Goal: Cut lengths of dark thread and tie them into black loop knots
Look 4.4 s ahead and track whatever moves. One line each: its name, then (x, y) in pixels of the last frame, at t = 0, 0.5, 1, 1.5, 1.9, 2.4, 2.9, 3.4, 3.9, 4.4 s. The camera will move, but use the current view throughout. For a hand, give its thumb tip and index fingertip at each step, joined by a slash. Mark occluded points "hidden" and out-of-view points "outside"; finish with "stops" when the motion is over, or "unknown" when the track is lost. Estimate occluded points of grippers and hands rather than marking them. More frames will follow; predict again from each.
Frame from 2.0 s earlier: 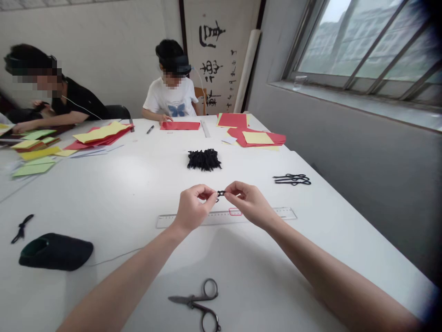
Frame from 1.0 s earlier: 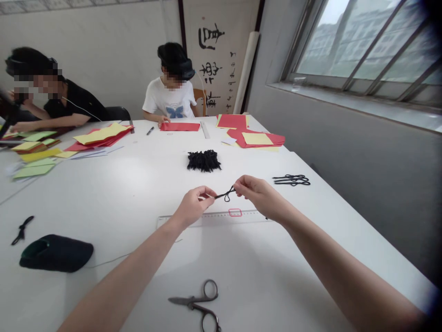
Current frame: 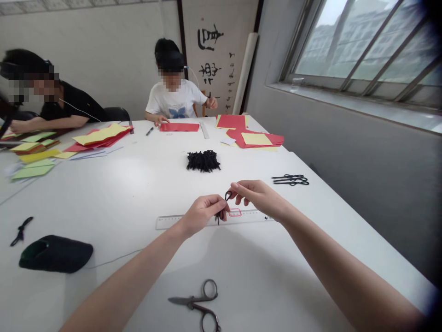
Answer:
black cord loop knot: (224, 203) (226, 202) (227, 203) (298, 196) (296, 196) (299, 193) (298, 196) (297, 189) stops
left hand: (229, 201)/(229, 212) (232, 207)/(232, 215) (225, 228)/(223, 234) (212, 217)/(212, 221) (226, 218)/(231, 213) (221, 213)/(229, 207) stops
right hand: (230, 185)/(231, 199) (231, 185)/(234, 193) (234, 182)/(237, 190) (319, 191)/(317, 192) (305, 203)/(298, 191) (306, 201)/(299, 191) (308, 186)/(310, 189) (301, 178)/(304, 178) (306, 183)/(310, 187) (308, 187)/(304, 186)

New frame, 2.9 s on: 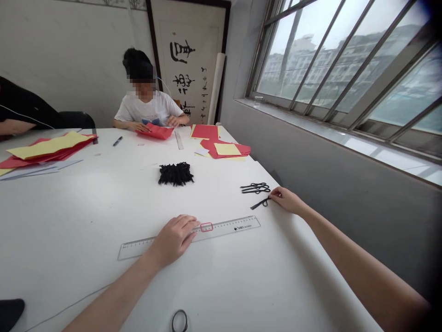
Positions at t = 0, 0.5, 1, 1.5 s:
right hand: (269, 194)/(271, 197) (261, 190)/(264, 189) (267, 192)/(270, 195) (268, 196)/(266, 195)

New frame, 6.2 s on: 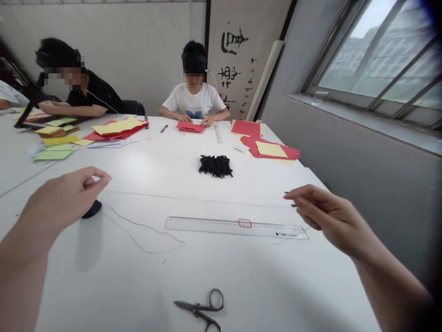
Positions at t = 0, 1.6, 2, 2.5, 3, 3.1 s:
length of thin dark thread: (197, 198) (216, 216) (252, 221) (241, 219) (249, 219) (244, 216)
left hand: (113, 179)/(108, 179) (143, 209)/(143, 202) (242, 217)/(247, 199) (204, 213)/(204, 213) (219, 222)/(215, 226) (198, 216)/(195, 218)
right hand: (291, 200)/(281, 200) (289, 227)/(288, 231) (272, 217)/(271, 219) (284, 218)/(283, 222) (287, 218)/(285, 221) (296, 215)/(296, 218)

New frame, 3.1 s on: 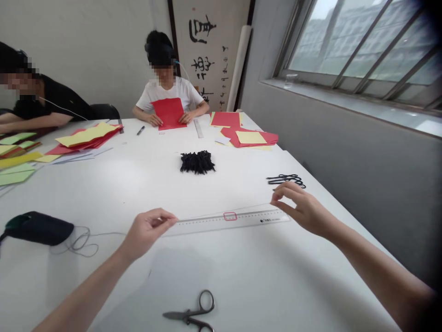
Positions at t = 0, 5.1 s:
length of thin dark thread: (224, 212) (215, 217)
right hand: (273, 201)/(274, 204) (279, 219)/(281, 210)

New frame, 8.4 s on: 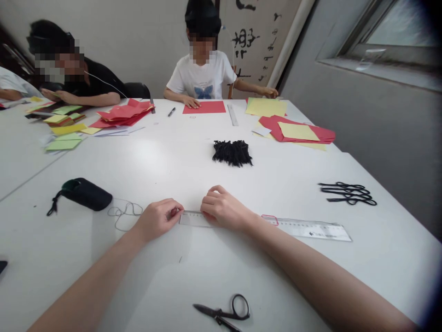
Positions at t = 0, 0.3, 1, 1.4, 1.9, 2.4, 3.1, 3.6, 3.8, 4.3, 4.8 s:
metal scissors: (221, 314) (221, 314) (221, 314) (221, 314) (221, 314) (221, 314) (221, 314) (216, 287) (214, 275) (186, 240) (185, 243)
length of thin dark thread: (269, 218) (269, 217) (269, 218) (269, 218) (269, 218) (270, 218) (264, 222) (262, 221) (260, 221) stops
left hand: (179, 211)/(182, 214) (179, 211)/(182, 214) (179, 211)/(182, 214) (179, 211)/(182, 214) (180, 211)/(183, 213) (187, 212)/(186, 216) (195, 223)/(196, 226) (187, 215)/(189, 216) (179, 218)/(182, 216) (175, 216)/(180, 214) (174, 213)/(178, 211)
right hand: (205, 208)/(208, 215) (206, 207)/(210, 216) (205, 207)/(209, 214) (206, 208)/(209, 215) (206, 209)/(209, 215) (216, 231)/(208, 226) (219, 275)/(217, 280) unknown

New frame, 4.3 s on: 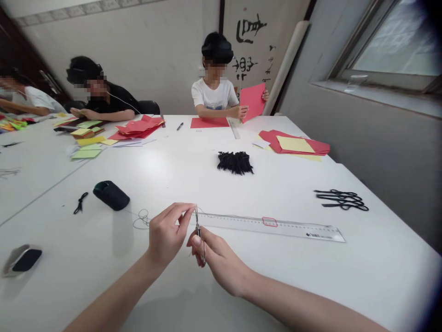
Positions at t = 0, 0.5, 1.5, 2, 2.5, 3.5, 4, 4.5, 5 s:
metal scissors: (198, 232) (197, 234) (211, 269) stops
length of thin dark thread: (259, 219) (259, 219) (256, 218) (255, 219) (254, 221) (262, 231) stops
left hand: (190, 210)/(194, 209) (189, 208)/(192, 207) (183, 196)/(180, 191) (180, 194)/(173, 189) (188, 198)/(185, 193) (206, 217)/(208, 208) (210, 219)/(211, 227) (203, 212)/(204, 225) (210, 219)/(218, 226)
right hand: (192, 236)/(195, 252) (186, 238)/(196, 252) (229, 272)/(213, 272) (191, 204)/(192, 202) (192, 198)/(194, 199) (206, 219)/(205, 214) (210, 212)/(211, 220) (212, 214)/(207, 214) (211, 213)/(210, 220)

